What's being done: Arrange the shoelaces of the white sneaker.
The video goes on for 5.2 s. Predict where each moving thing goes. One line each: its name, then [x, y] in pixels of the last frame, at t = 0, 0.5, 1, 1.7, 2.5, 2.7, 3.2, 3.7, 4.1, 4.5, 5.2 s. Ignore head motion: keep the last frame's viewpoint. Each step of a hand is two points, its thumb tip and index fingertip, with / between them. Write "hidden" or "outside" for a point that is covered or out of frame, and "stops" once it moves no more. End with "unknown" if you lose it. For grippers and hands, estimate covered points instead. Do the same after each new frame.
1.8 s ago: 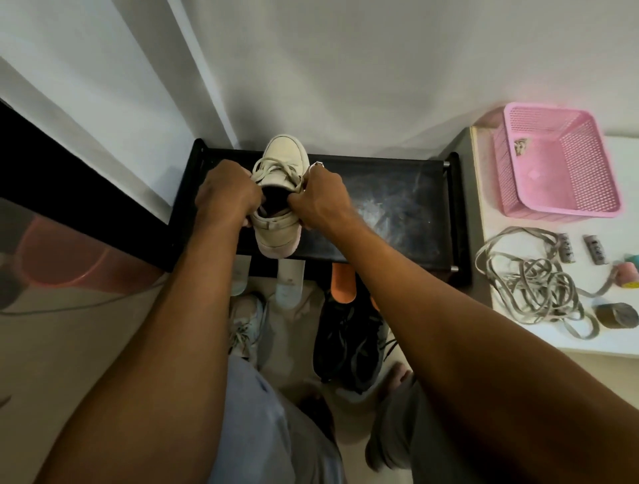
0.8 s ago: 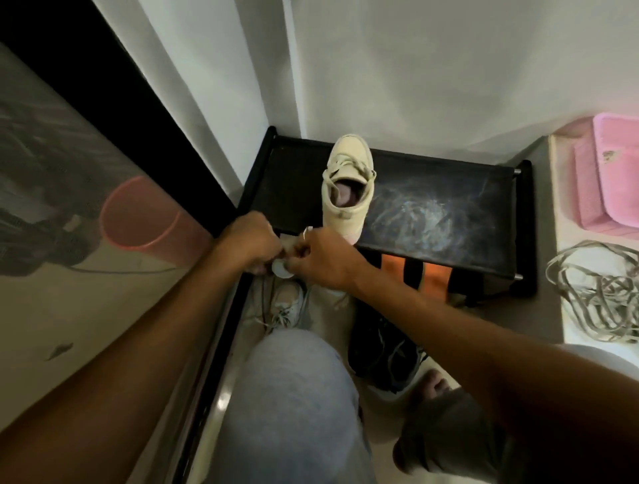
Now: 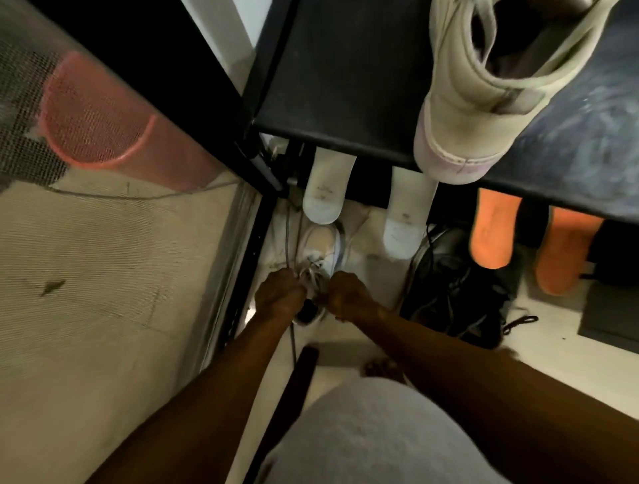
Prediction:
white sneaker with pink sole: [316, 272] [290, 277] [173, 297] hidden outside outside outside outside outside outside outside
left hand: [302, 282]/[298, 282] [278, 274]/[265, 279] [164, 168]/[133, 230] unknown
right hand: [314, 298]/[327, 300] [304, 275]/[309, 286] [199, 159]/[248, 262] unknown

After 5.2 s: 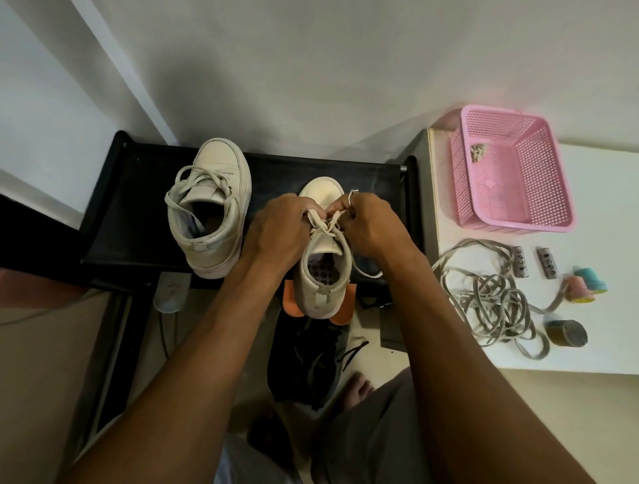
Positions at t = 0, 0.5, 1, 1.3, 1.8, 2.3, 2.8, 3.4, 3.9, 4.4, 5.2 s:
white sneaker with pink sole: [323, 248] [324, 248] [324, 249] [324, 249] [324, 248] [326, 254] [329, 244] [330, 246] [326, 246] [334, 243] [335, 244]
left hand: [313, 211]/[319, 209] [304, 209]/[315, 203] [321, 210]/[319, 209] [324, 211]/[318, 210] [299, 192]/[308, 192] [333, 229]/[316, 220] [291, 227]/[291, 223] [305, 223]/[319, 227] [316, 218]/[322, 211] [327, 244]/[319, 205] [314, 212]/[304, 206]
right hand: [341, 215]/[328, 218] [347, 209]/[337, 205] [338, 212]/[334, 204] [339, 209]/[334, 204] [352, 202]/[345, 201] [327, 251]/[346, 235] [365, 236]/[370, 228] [345, 240]/[353, 223] [326, 245]/[336, 214] [332, 209]/[339, 207] [334, 211]/[339, 196]

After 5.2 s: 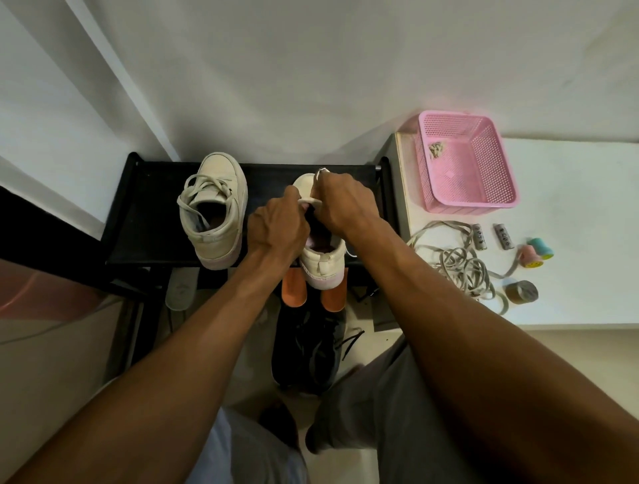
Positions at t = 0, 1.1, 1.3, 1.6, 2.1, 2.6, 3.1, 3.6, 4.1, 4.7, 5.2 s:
white sneaker with pink sole: [319, 233] [309, 230] [309, 233] stops
left hand: [300, 207]/[292, 203] [296, 187]/[287, 197] [297, 189]/[289, 202] [295, 192]/[290, 211] [303, 200]/[294, 201] [301, 207]/[273, 207] [302, 213]/[283, 225] [300, 190]/[293, 200] [310, 179]/[305, 189] [307, 170]/[301, 178] [318, 175]/[306, 179]
right hand: [316, 204]/[319, 192] [308, 187]/[319, 174] [309, 190]/[324, 182] [310, 205]/[321, 196] [311, 210]/[327, 206] [313, 207]/[342, 212] [303, 205]/[321, 225] [313, 191]/[314, 203] [314, 177]/[314, 188] [314, 176]/[313, 180] [309, 167]/[311, 174]

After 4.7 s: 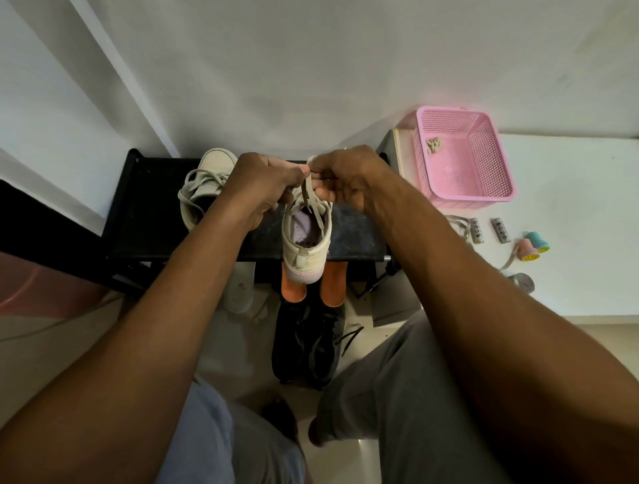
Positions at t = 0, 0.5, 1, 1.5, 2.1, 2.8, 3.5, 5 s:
left hand: [306, 164]/[300, 172] [317, 168]/[305, 173] [322, 189]/[306, 191] [316, 235]/[298, 229] [289, 221]/[264, 227] [296, 202]/[287, 221] [308, 225]/[283, 223] [308, 234]/[290, 224]
right hand: [313, 169]/[311, 174] [308, 161]/[310, 168] [313, 184]/[314, 189] [316, 226]/[314, 227] [319, 221]/[335, 220] [324, 208]/[324, 214] [311, 232]/[333, 199] [315, 225]/[330, 213]

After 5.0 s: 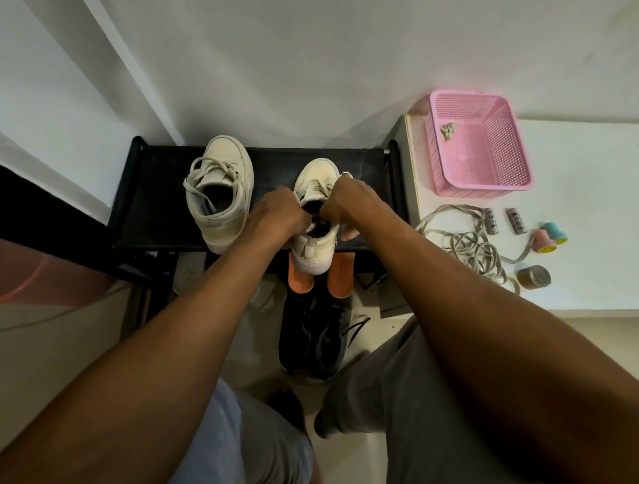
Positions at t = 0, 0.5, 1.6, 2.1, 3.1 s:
white sneaker with pink sole: [316, 217] [314, 215] [153, 152] [134, 183] [152, 190]
left hand: [315, 224]/[297, 214] [307, 205]/[296, 212] [96, 136]/[102, 145] [82, 176]/[91, 169] [89, 163]/[75, 139]
right hand: [322, 215]/[337, 202] [330, 204]/[335, 203] [153, 130]/[168, 110] [117, 165]/[127, 142] [137, 172]/[155, 149]

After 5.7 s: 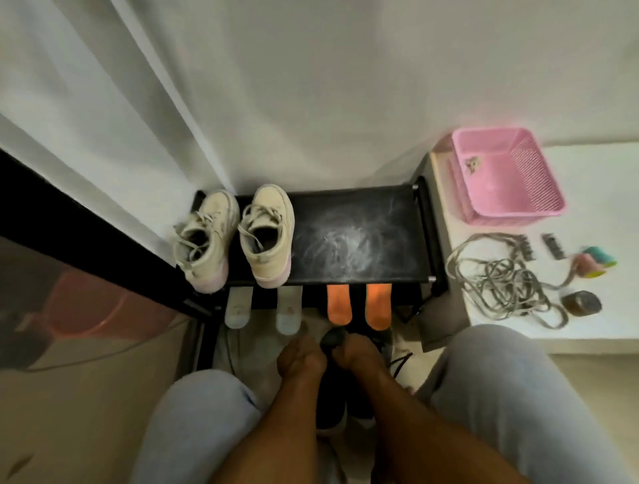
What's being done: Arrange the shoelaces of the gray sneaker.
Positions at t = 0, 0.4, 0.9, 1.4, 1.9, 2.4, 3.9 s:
gray sneaker with black laces: [332, 384] [338, 411] [353, 388] [352, 243] [349, 241] [349, 242] [352, 246]
left hand: [315, 350]/[308, 348] [337, 353]/[308, 356] [341, 314]/[308, 323] [344, 224]/[332, 226] [345, 219]/[340, 208] [343, 221]/[349, 220] [344, 224]/[351, 221]
right hand: [332, 347]/[341, 352] [350, 335]/[361, 338] [374, 293]/[392, 321] [365, 214]/[382, 231] [351, 225]/[368, 225] [354, 218]/[353, 228] [359, 225]/[353, 227]

